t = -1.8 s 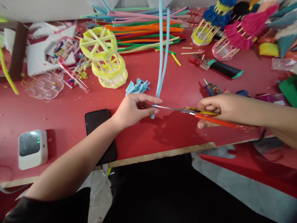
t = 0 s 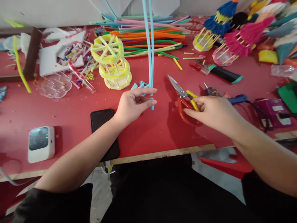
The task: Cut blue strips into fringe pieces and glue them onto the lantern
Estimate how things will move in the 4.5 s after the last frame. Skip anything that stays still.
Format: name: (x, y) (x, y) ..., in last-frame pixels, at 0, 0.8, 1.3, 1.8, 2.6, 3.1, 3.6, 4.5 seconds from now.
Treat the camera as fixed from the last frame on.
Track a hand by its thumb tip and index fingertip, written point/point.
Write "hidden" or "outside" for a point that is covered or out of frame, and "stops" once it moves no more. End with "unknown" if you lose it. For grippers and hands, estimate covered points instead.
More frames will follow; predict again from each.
long light blue pipe cleaners: (151, 50) (213, 60) (203, 59) (200, 59) (187, 62) (182, 60) (190, 62) (174, 73)
scissors with red and yellow handles: (185, 98) (171, 84) stops
short light blue pipe cleaner pieces: hidden (156, 108) (153, 106) (138, 90) (156, 108) (156, 106) (157, 109) (158, 114)
left hand: (156, 103)/(156, 92) (156, 110)/(164, 106) (149, 106)/(156, 90) (141, 97)/(143, 86) (167, 103)/(151, 95) (155, 104)/(152, 94) (167, 111)/(153, 101) (170, 114)/(158, 99)
right hand: (181, 110)/(194, 113) (159, 96)/(159, 98) (163, 90)/(164, 92) (165, 90)/(165, 92) (157, 106)/(157, 101) (153, 107)/(155, 101) (156, 112)/(158, 107) (158, 109)/(156, 103)

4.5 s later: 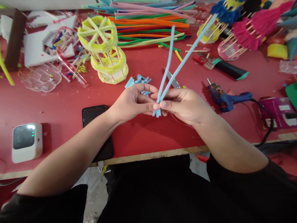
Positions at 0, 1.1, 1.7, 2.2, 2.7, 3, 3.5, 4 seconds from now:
long light blue pipe cleaners: (174, 65) (145, 49) (156, 51) (159, 55) (161, 51) (143, 44) (154, 33) (158, 47)
scissors with red and yellow handles: (175, 82) (175, 82) (175, 82) (175, 82) (175, 82) (175, 82) (182, 94) (205, 118)
short light blue pipe cleaner pieces: (155, 113) (154, 98) (155, 100) (154, 105) (154, 99) (153, 95) hidden hidden
left hand: (168, 113)/(156, 95) (163, 101)/(155, 98) (165, 103)/(161, 95) (165, 107)/(153, 94) (168, 103)/(157, 99) (162, 96)/(151, 94) (161, 98)/(150, 94) (158, 104)/(154, 91)
right hand: (155, 106)/(153, 100) (153, 110)/(151, 113) (153, 107)/(155, 105) (153, 110)/(149, 98) (154, 107)/(151, 96) (167, 98)/(169, 89) (194, 111)/(190, 105) (189, 127)/(209, 127)

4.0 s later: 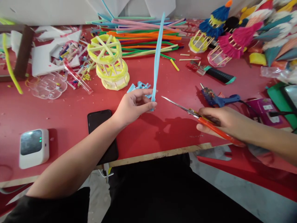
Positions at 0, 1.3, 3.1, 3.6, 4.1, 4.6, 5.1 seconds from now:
long light blue pipe cleaners: (157, 59) (172, 67) (162, 65) (151, 57) (148, 60) (153, 63) (152, 71)
scissors with red and yellow handles: (200, 118) (195, 119) (198, 117) (178, 106) (167, 91) stops
left hand: (159, 107)/(154, 95) (161, 116)/(161, 103) (159, 111)/(161, 99) (161, 105)/(157, 89) (160, 103)/(156, 87) (160, 109)/(158, 88) (162, 109)/(158, 90)
right hand: (187, 127)/(205, 126) (185, 131)/(201, 128) (187, 127)/(207, 126) (171, 117)/(173, 105) (148, 108)/(147, 94) (149, 113)/(147, 99) (150, 113)/(146, 102)

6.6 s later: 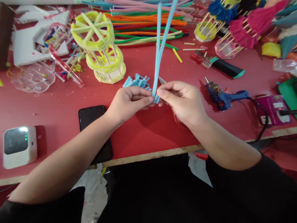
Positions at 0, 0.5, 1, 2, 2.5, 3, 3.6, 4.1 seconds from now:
long light blue pipe cleaners: (161, 48) (165, 49) (170, 46) (183, 63) (187, 60) (195, 53) (145, 48) (155, 59)
short light blue pipe cleaner pieces: (157, 98) (157, 99) (158, 100) (160, 103) (161, 106) (162, 102) (151, 88) (154, 98)
left hand: (159, 101)/(152, 98) (162, 102)/(157, 101) (166, 101)/(159, 102) (172, 112)/(149, 102) (168, 119)/(155, 106) (168, 109)/(155, 101) (160, 100)/(144, 92) (162, 108)/(148, 99)
right hand: (154, 94)/(157, 93) (153, 92)/(158, 94) (156, 93)/(161, 95) (165, 95)/(161, 103) (163, 100)/(160, 103) (160, 96)/(159, 100) (150, 110)/(152, 82) (151, 107)/(145, 97)

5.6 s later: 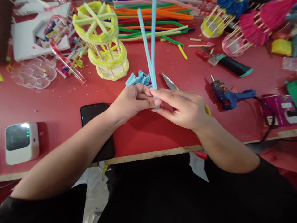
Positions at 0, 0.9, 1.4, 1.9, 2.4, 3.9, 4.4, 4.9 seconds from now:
long light blue pipe cleaners: (150, 56) (152, 57) (151, 55) (146, 52) (209, 50) (196, 71) (203, 67) (207, 57)
short light blue pipe cleaner pieces: (157, 103) (159, 103) (158, 98) (158, 98) hidden (168, 99) (168, 99) (161, 92)
left hand: (169, 105)/(149, 97) (172, 102)/(149, 96) (169, 102)/(144, 95) (172, 104)/(145, 94) (174, 107)/(157, 96) (175, 107)/(164, 111) (173, 107)/(163, 100) (171, 112)/(150, 100)
right hand: (157, 107)/(145, 98) (154, 109)/(147, 97) (153, 109)/(151, 94) (159, 108)/(156, 84) (157, 98)/(161, 101) (172, 91)/(166, 95) (171, 92)/(167, 95) (154, 101)/(158, 104)

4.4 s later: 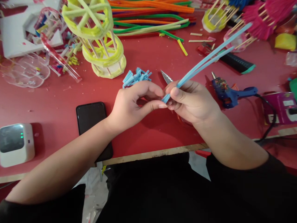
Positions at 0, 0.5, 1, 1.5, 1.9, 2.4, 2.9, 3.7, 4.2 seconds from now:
long light blue pipe cleaners: (204, 63) (208, 53) (154, 43) (155, 43) (146, 46) (146, 47) (132, 47) (139, 47) (179, 40)
short light blue pipe cleaner pieces: (166, 98) (159, 91) (152, 83) (153, 83) (154, 84) (155, 87) (152, 85) (155, 91) hidden
left hand: (172, 106)/(161, 99) (169, 112)/(148, 100) (163, 93)/(140, 89) (164, 92)/(139, 89) (165, 93)/(145, 87) (172, 94)/(160, 100) (166, 87)/(156, 96) (167, 93)/(154, 102) (177, 109)/(161, 110)
right hand: (169, 91)/(165, 94) (151, 100)/(157, 103) (155, 100)/(160, 99) (154, 96)/(160, 94) (156, 98)/(168, 96) (156, 104)/(164, 102) (154, 101)/(163, 101) (150, 107)/(157, 107) (157, 98)/(157, 92)

